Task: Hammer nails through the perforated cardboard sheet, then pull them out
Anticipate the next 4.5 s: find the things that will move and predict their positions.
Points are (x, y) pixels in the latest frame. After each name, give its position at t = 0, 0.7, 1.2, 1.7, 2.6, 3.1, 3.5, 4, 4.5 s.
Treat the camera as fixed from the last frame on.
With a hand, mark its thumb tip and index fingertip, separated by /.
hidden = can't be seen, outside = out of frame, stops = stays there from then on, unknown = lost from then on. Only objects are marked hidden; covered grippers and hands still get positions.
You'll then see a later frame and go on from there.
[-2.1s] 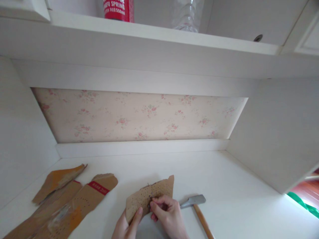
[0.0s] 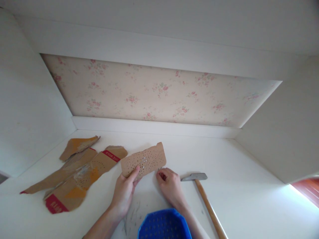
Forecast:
perforated cardboard sheet: (144, 161) (152, 165) (135, 157) (145, 162) (156, 167) (158, 169) stops
thin metal nail: hidden (153, 173) (164, 166) (162, 171) hidden hidden hidden hidden hidden
left hand: (140, 166)/(139, 161) (147, 171)/(148, 168) (131, 163)/(131, 158) (139, 166)/(140, 159) (147, 174)/(146, 163) (149, 176)/(148, 166) (150, 176)/(149, 165) (149, 175)/(148, 167) (149, 176)/(148, 168)
right hand: (159, 174)/(155, 177) (155, 176)/(155, 188) (165, 170)/(164, 178) (161, 172)/(162, 181) (161, 171)/(158, 168) (164, 168)/(159, 163) (163, 168)/(158, 163) (156, 177)/(155, 168) (157, 179)/(156, 170)

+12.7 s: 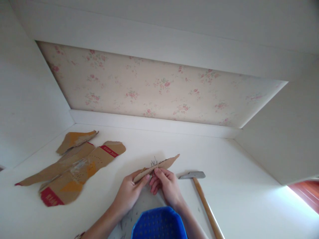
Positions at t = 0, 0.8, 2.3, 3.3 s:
perforated cardboard sheet: (156, 168) (156, 170) (140, 158) (154, 168)
thin metal nail: (156, 162) (156, 166) (162, 167) hidden
left hand: (151, 175)/(153, 170) (149, 178)/(153, 173) (137, 164)/(137, 162) (148, 173)/(150, 171)
right hand: (156, 167)/(152, 179) (153, 171)/(146, 178) (163, 170)/(162, 177) (153, 172)/(156, 182)

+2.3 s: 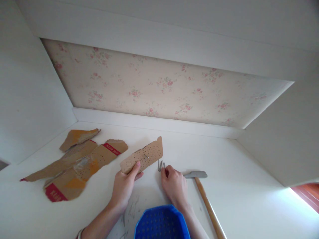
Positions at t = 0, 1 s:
perforated cardboard sheet: (143, 157) (156, 166)
left hand: (139, 163)/(139, 160) (151, 172)/(153, 169)
right hand: (165, 169)/(164, 176) (155, 171)/(158, 181)

